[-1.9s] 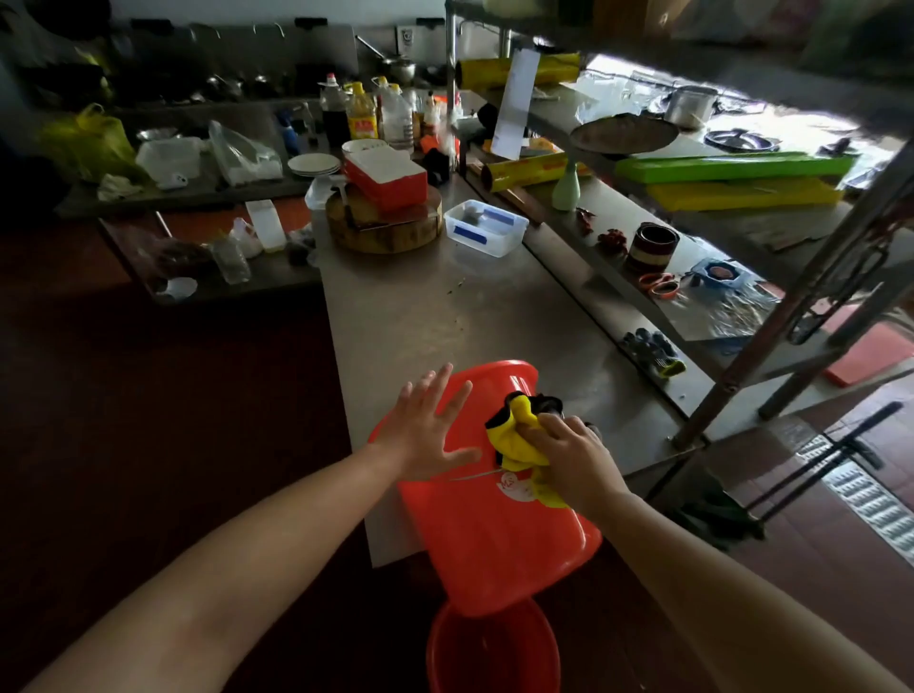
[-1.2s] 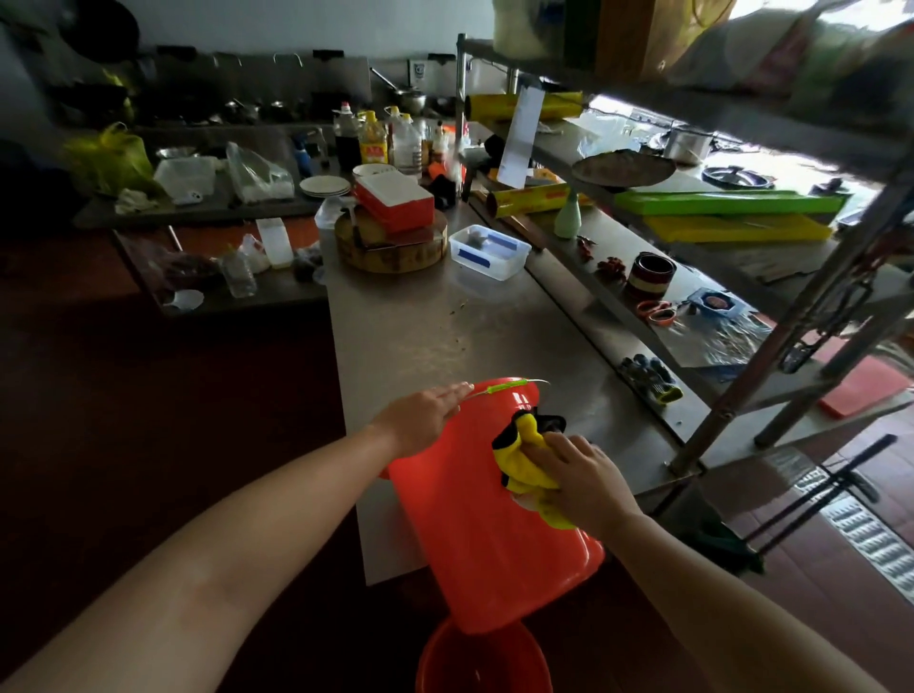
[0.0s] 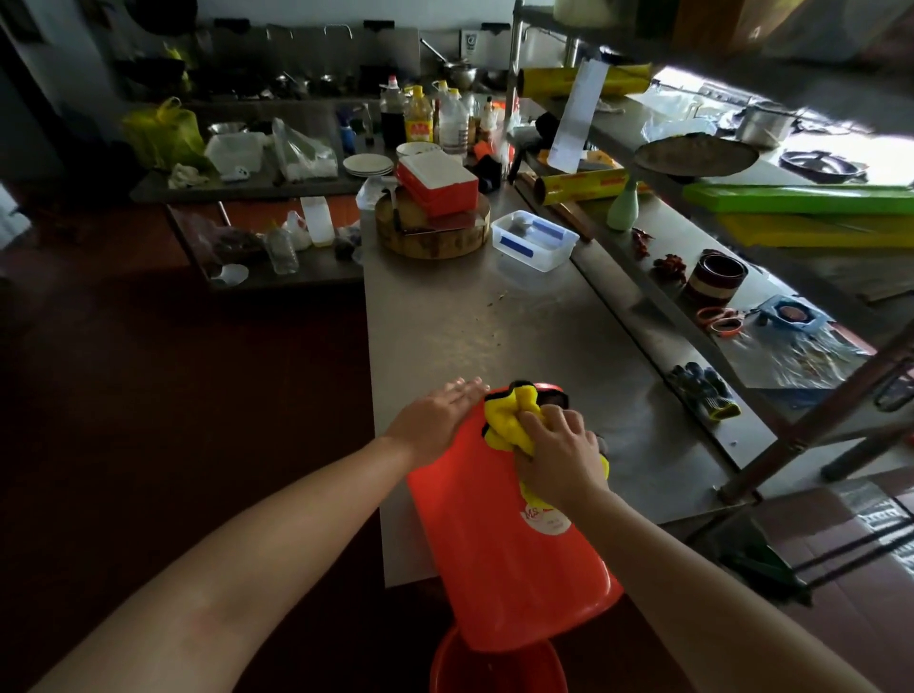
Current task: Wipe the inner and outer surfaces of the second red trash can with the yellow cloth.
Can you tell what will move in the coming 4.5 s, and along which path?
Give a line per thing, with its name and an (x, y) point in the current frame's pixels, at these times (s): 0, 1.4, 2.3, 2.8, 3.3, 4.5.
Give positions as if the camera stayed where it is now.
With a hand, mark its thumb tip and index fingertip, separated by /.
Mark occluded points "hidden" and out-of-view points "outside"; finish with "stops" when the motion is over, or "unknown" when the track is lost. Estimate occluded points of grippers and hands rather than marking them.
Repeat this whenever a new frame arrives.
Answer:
yellow cloth with black trim: (531, 433) (513, 447) (552, 443) (509, 454) (538, 449) (560, 440)
left hand: (458, 411)/(482, 383) (411, 441)/(433, 395) (461, 451)/(452, 402) (432, 413)/(450, 398) (430, 397)/(453, 416) (439, 419)/(442, 432)
right hand: (514, 454)/(521, 419) (486, 466)/(487, 426) (532, 440)/(539, 413) (479, 476)/(478, 435) (513, 461)/(516, 423) (538, 417)/(543, 404)

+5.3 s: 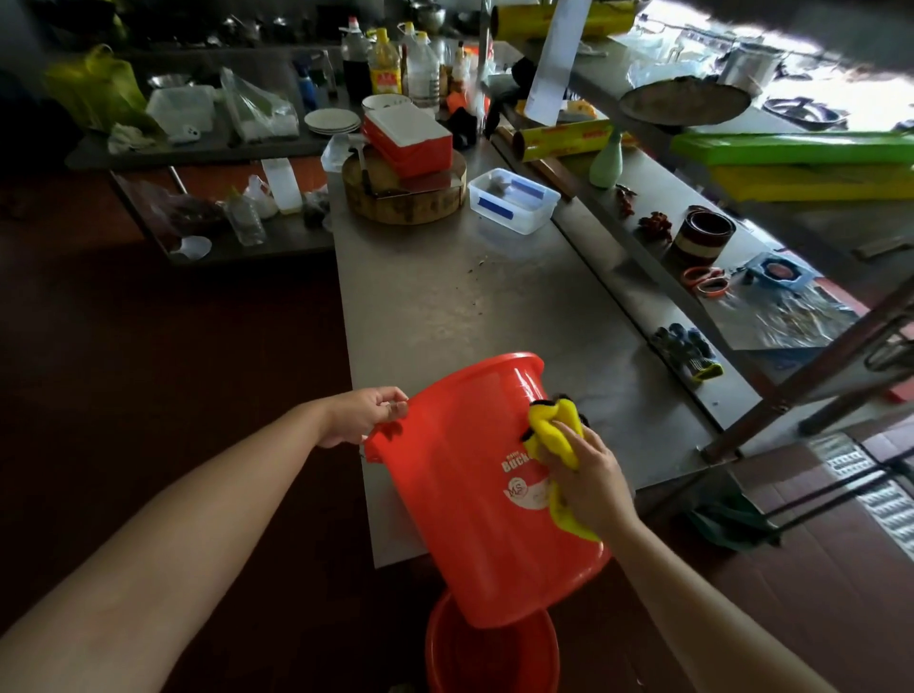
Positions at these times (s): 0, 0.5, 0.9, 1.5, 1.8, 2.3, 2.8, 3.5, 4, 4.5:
red plastic bucket with wire handle: (486, 490) (496, 486) (490, 486) (507, 482) (507, 483) (507, 480) (508, 476) (506, 473) (520, 479) (521, 473)
yellow cloth with black trim: (561, 457) (494, 488) (582, 481) (536, 484) (537, 482) (584, 493) (537, 528) (535, 513) (483, 425) (546, 524)
left hand: (411, 405)/(411, 420) (420, 397)/(421, 412) (421, 399)/(422, 412) (437, 410)/(441, 374) (447, 474)/(446, 403) (454, 499)/(483, 415) (447, 500)/(482, 412) (472, 378)/(493, 350) (484, 341)/(484, 354) (470, 381)/(469, 364)
right hand: (539, 452)/(542, 427) (478, 548)/(452, 497) (563, 473)/(571, 446) (515, 536)/(504, 480) (513, 532)/(502, 476) (567, 514)/(570, 467) (533, 586)/(498, 532) (549, 576)/(502, 535) (489, 470)/(456, 445) (579, 593)/(527, 565)

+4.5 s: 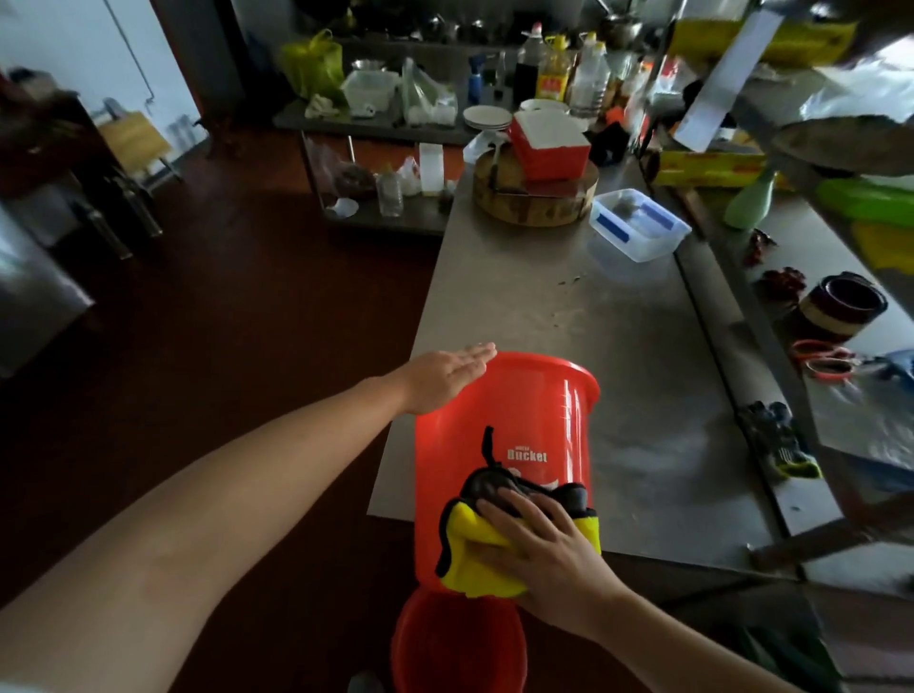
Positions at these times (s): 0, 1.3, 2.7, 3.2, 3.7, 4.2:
red plastic bucket with wire handle: (503, 472) (475, 477) (479, 487) (500, 494) (490, 487) (502, 488)
yellow cloth with black trim: (508, 530) (513, 417) (530, 506) (524, 468) (501, 430) (570, 441)
left hand: (481, 367)/(492, 354) (425, 379)/(424, 352) (498, 360)/(507, 356) (454, 376)/(479, 355) (451, 368)/(469, 357) (466, 368)/(481, 355)
right hand: (515, 608)/(474, 557) (498, 434)/(501, 390) (508, 536)/(511, 478) (487, 481)/(495, 427) (473, 457)/(468, 405) (548, 422)/(555, 395)

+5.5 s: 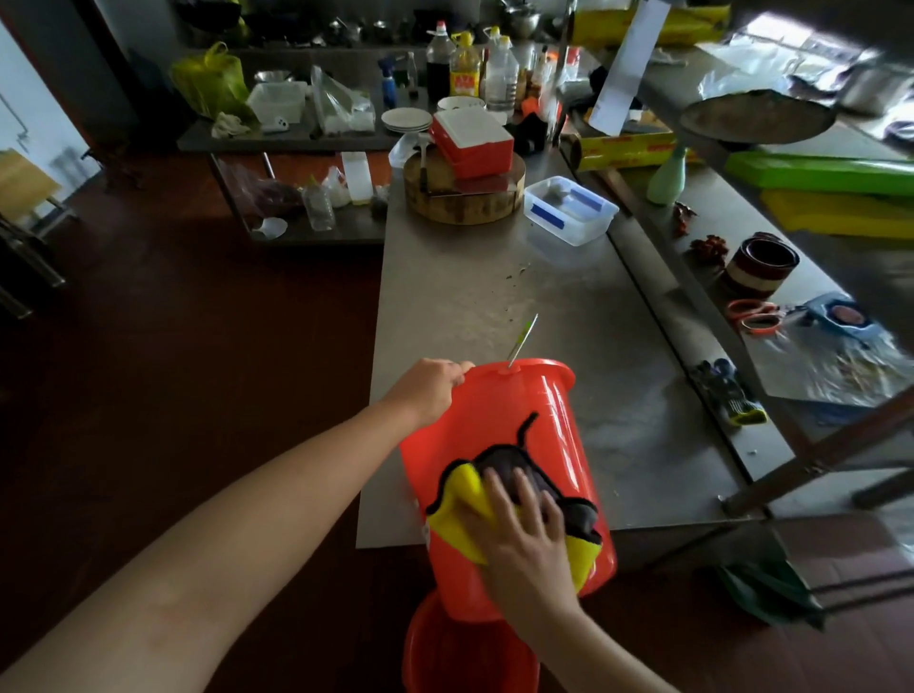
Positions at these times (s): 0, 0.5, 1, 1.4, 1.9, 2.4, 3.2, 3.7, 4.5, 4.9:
red plastic bucket with wire handle: (506, 489) (503, 484) (516, 479) (513, 481) (518, 490) (503, 481) (487, 484) (470, 480) (479, 491) (486, 491)
yellow cloth with black trim: (507, 514) (590, 522) (526, 569) (571, 560) (526, 462) (522, 489) (499, 425) (520, 544) (512, 498) (480, 446)
left hand: (451, 376)/(465, 360) (459, 370)/(473, 356) (471, 371)/(489, 363) (478, 365)/(493, 354) (470, 371)/(487, 355) (457, 371)/(469, 357) (410, 385)/(419, 370) (390, 386)/(399, 364) (477, 364)/(486, 360) (435, 376)/(443, 375)
right hand: (482, 574)/(462, 512) (572, 520)/(581, 483) (515, 627)/(483, 570) (555, 594)/(551, 536) (530, 501)/(494, 465) (528, 537)/(490, 499) (494, 460)/(469, 420) (521, 587)/(487, 548) (494, 533)/(483, 476) (449, 473)/(445, 415)

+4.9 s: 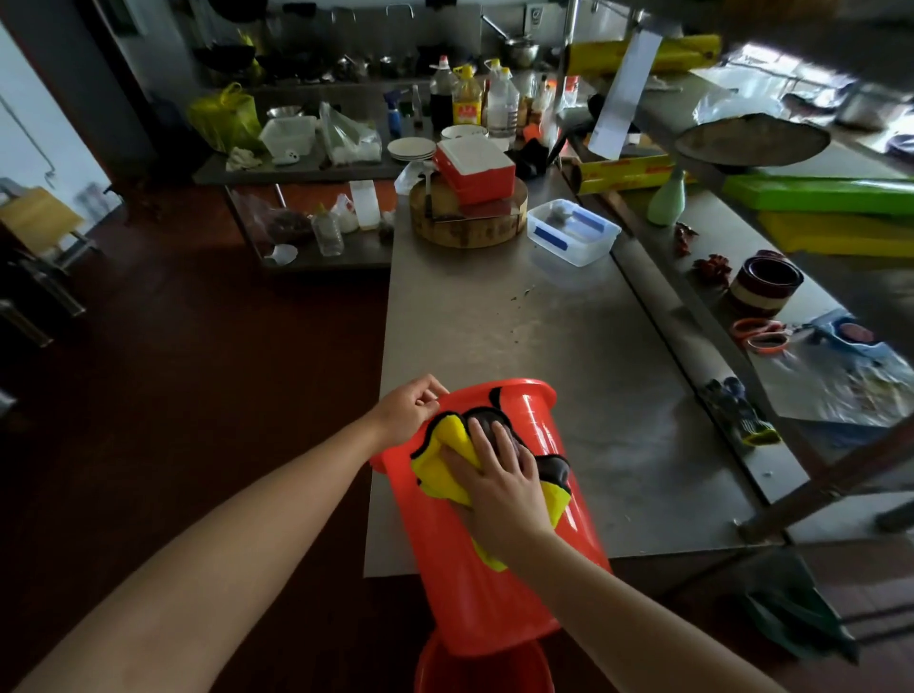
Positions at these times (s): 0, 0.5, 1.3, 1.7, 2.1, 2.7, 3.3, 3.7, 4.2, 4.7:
red plastic bucket with wire handle: (490, 517) (478, 517) (477, 516) (472, 521) (470, 519) (467, 519) (477, 505) (479, 509) (489, 511) (478, 506)
yellow cloth with black trim: (483, 472) (523, 446) (452, 524) (518, 500) (510, 507) (511, 527) (488, 594) (528, 566) (468, 490) (464, 516)
left hand: (437, 402)/(445, 400) (403, 413)/(413, 410) (431, 402)/(440, 393) (428, 405)/(436, 392) (420, 408)/(426, 398) (406, 412)/(416, 403) (404, 410)/(421, 395) (390, 414)/(418, 389) (396, 404)/(425, 380) (395, 410)/(417, 391)
right hand: (452, 499)/(447, 441) (501, 434)/(506, 408) (435, 588)/(408, 531) (500, 521)/(502, 468) (490, 551)/(482, 488) (500, 568)/(489, 509) (484, 663)/(444, 610) (520, 632)/(499, 565) (480, 532)/(438, 503) (491, 580)/(441, 546)

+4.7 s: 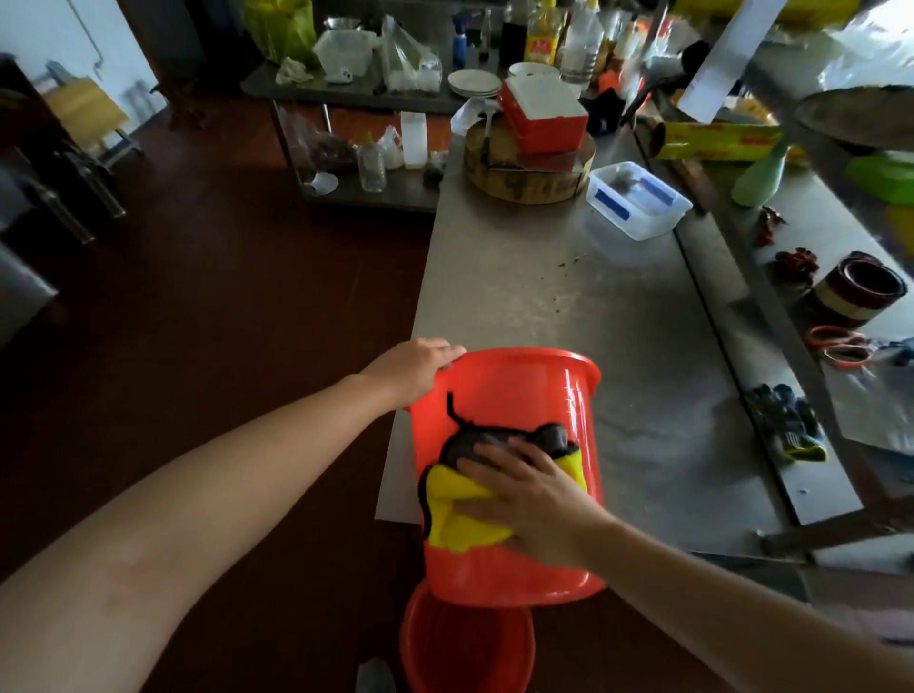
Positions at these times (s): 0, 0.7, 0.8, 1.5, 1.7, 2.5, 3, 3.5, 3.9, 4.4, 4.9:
red plastic bucket with wire handle: (507, 474) (500, 477) (500, 478) (475, 479) (470, 486) (466, 501) (511, 490) (491, 480) (476, 480) stops
yellow cloth with black trim: (493, 483) (495, 408) (499, 435) (479, 412) (464, 422) (505, 502) (509, 480) (468, 447) (503, 433) (548, 429) (440, 484)
left hand: (435, 363)/(459, 347) (424, 371)/(436, 348) (423, 372)/(431, 349) (386, 387)/(388, 388) (386, 372)/(399, 368) (502, 362)/(518, 352) (463, 365)/(485, 351) (467, 352)/(472, 343) (451, 354)/(457, 348) (444, 360)/(450, 351) (427, 365)/(429, 360)
right hand: (511, 550)/(466, 507) (492, 443)/(463, 403) (498, 484)/(465, 439) (471, 440)/(447, 398) (444, 459)/(433, 416) (480, 528)/(489, 469) (477, 500)/(488, 440) (437, 466)/(444, 406) (472, 436)/(490, 383) (533, 409)/(547, 380) (419, 522)/(400, 478)

